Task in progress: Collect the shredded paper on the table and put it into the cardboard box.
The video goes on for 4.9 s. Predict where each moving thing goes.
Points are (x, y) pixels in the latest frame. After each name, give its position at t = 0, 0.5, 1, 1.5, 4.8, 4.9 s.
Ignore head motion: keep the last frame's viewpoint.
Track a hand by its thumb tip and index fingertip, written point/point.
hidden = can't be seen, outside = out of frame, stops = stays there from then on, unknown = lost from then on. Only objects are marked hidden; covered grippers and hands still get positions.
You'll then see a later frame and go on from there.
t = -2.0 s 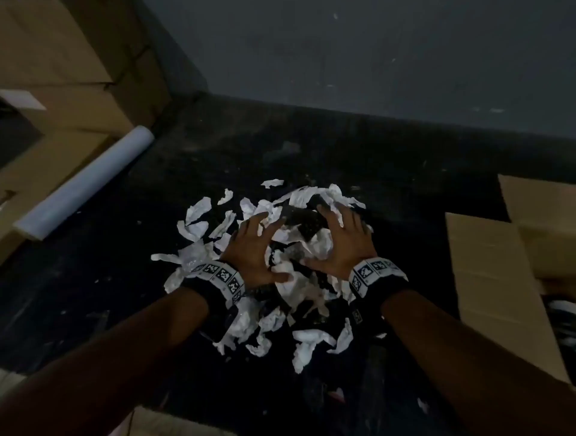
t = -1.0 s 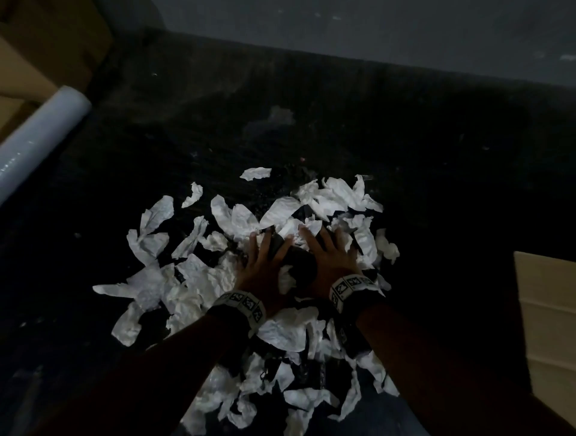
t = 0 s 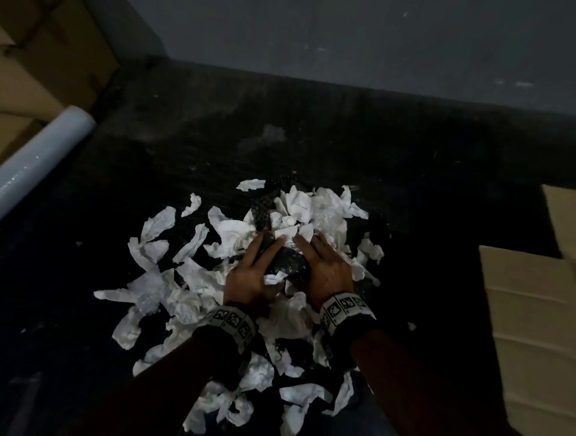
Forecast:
bunch of shredded white paper and black plastic: (288, 247) (292, 243) outside outside outside outside
left hand: (285, 286)/(284, 238) (285, 289)/(284, 227) (557, 319)/outside outside outside outside
right hand: (289, 280)/(297, 238) (295, 286)/(311, 229) (575, 314)/outside outside unknown

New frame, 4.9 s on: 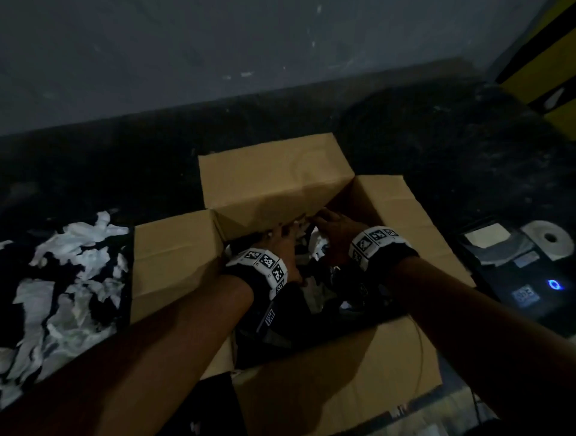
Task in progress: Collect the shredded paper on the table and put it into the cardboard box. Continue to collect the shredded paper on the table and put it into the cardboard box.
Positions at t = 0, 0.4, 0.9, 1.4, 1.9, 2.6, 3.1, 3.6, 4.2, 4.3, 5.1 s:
bunch of shredded white paper and black plastic: (311, 265) (278, 273) (278, 273) (278, 273) hidden hidden hidden hidden hidden hidden hidden
bunch of shredded white paper and black plastic: (72, 297) (72, 297) (72, 297) (72, 297) (65, 304) (78, 344) (94, 342) (39, 354) (34, 363) (39, 355) (21, 379)
left hand: (306, 272)/(295, 218) (250, 254)/(228, 187) (1, 356)/outside outside outside (19, 322)/(42, 290) outside outside outside outside outside
right hand: (317, 263)/(306, 212) (262, 244)/(259, 189) (3, 346)/outside outside (30, 254)/(54, 218) (37, 313)/(47, 277) (91, 273)/(117, 242) outside/(17, 285) outside/(5, 296) outside/(12, 296) outside

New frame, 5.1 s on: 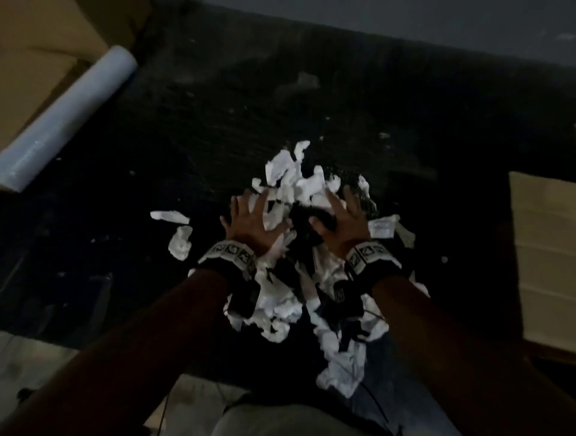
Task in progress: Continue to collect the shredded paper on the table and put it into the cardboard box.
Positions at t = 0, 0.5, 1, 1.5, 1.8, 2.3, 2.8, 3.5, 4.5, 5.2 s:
bunch of shredded white paper and black plastic: (297, 243) (306, 264) (311, 265) (308, 260) (316, 261) (319, 205) (321, 206) (310, 207) (308, 204) (308, 202)
left hand: (291, 221)/(267, 189) (281, 357)/(271, 274) (285, 331)/(280, 252) (290, 301)/(304, 273) (285, 287)/(299, 251) (305, 217)/(311, 179) (306, 247)/(296, 167) (312, 244)/(308, 187) (309, 223)/(313, 198) (307, 221)/(309, 199)
right hand: (311, 220)/(327, 189) (349, 396)/(359, 303) (334, 351)/(335, 271) (326, 296)/(320, 274) (338, 297)/(337, 263) (340, 211)/(339, 183) (341, 247)/(367, 171) (313, 242)/(318, 185) (316, 221)/(318, 187) (316, 220)/(313, 195)

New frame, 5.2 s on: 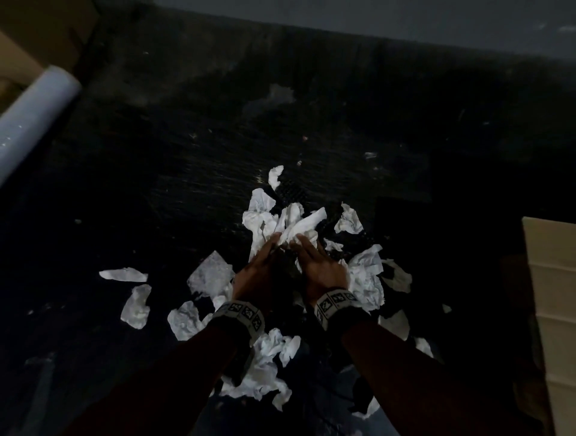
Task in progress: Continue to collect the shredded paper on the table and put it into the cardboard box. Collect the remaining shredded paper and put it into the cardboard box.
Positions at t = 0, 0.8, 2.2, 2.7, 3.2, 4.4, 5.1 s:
bunch of shredded white paper and black plastic: (286, 247) (338, 215) outside outside outside outside outside
bunch of shredded white paper: hidden (305, 269) (305, 269) (305, 269) (305, 269) (305, 269) (305, 286)
left hand: (287, 272)/(288, 244) (340, 292)/(357, 236) outside unknown
right hand: (296, 270)/(291, 240) (358, 283)/(381, 219) outside unknown

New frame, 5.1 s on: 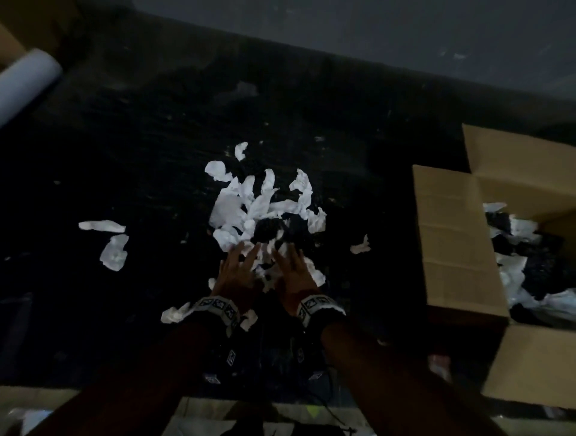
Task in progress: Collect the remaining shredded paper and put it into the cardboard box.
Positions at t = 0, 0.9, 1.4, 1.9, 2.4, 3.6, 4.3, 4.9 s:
bunch of shredded white paper: (265, 238) (266, 228) (260, 248) (260, 254) (260, 258) (249, 256) (249, 252) (255, 252)
left hand: (266, 275)/(258, 249) (261, 223)/(253, 196) (263, 214)/(253, 194) (250, 176)/(240, 148) (269, 199)/(271, 176) (231, 184)/(218, 160) (252, 277)/(247, 224) (257, 298)/(246, 230)
right hand: (277, 279)/(277, 248) (278, 229)/(278, 218) (274, 218)/(277, 202) (290, 183)/(299, 162) (274, 202)/(276, 185) (256, 212)/(268, 184) (261, 275)/(274, 223) (270, 293)/(277, 240)

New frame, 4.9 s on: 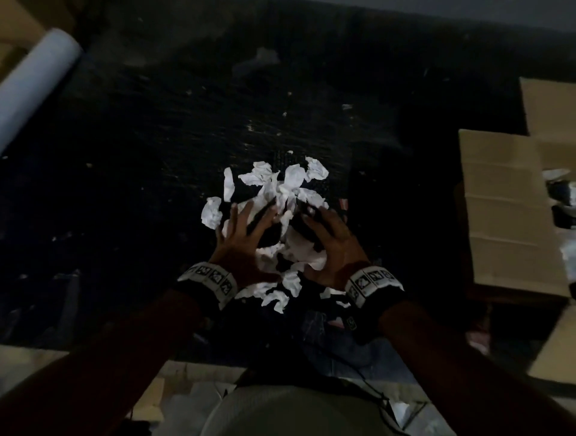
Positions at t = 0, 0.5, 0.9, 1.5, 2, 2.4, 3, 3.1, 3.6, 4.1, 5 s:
bunch of shredded white paper: (284, 229) (282, 232) (280, 225) (281, 226) (280, 229) (280, 227) (279, 225) (281, 236) (282, 233) (284, 211) (271, 200)
left hand: (288, 275)/(274, 207) (282, 291)/(280, 239) (284, 259)/(260, 186) (292, 220)/(271, 181) (272, 220)/(268, 213) (290, 231)/(271, 185) (289, 320)/(261, 255) (296, 310)/(272, 250) (287, 289)/(285, 257) (279, 240)/(284, 215) (287, 229)/(265, 168)
right hand: (301, 270)/(306, 217) (301, 285)/(298, 247) (300, 237)/(310, 175) (279, 224)/(277, 176) (287, 217)/(279, 190) (290, 222)/(293, 174) (301, 327)/(323, 263) (288, 312)/(309, 254) (298, 282)/(288, 259) (302, 235)/(290, 204) (274, 222)/(265, 161)

